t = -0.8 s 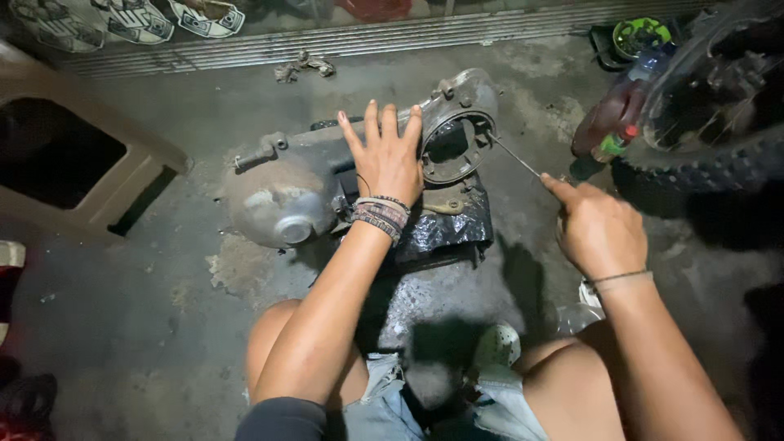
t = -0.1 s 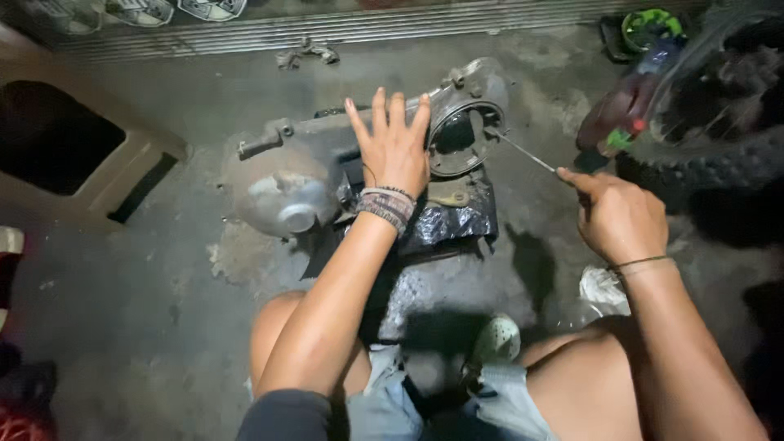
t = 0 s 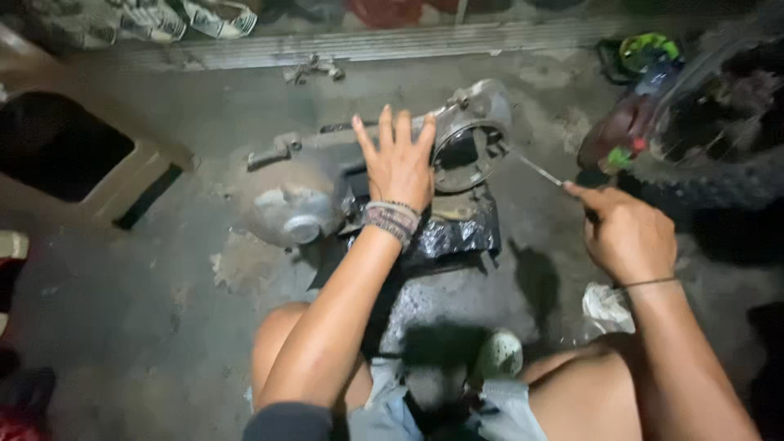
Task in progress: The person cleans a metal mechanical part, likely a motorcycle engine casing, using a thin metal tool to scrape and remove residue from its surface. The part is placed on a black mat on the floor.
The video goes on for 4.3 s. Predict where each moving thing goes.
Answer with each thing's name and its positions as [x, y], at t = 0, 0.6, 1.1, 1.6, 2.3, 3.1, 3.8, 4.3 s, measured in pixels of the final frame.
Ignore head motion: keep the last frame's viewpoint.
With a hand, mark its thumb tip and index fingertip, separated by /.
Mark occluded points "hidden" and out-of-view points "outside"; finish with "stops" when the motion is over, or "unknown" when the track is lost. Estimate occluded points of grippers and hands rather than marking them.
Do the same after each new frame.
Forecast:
thin metal screwdriver: [545, 174] [545, 165] [542, 166] [535, 159] [535, 156] [538, 153] [542, 161] [532, 151]
right hand: [594, 216]/[568, 185] [595, 203]/[570, 179] [592, 203]/[568, 179] [579, 200]/[557, 174] [583, 200]/[560, 170] [593, 192]/[567, 165] [592, 200]/[567, 171] [576, 188]/[552, 162]

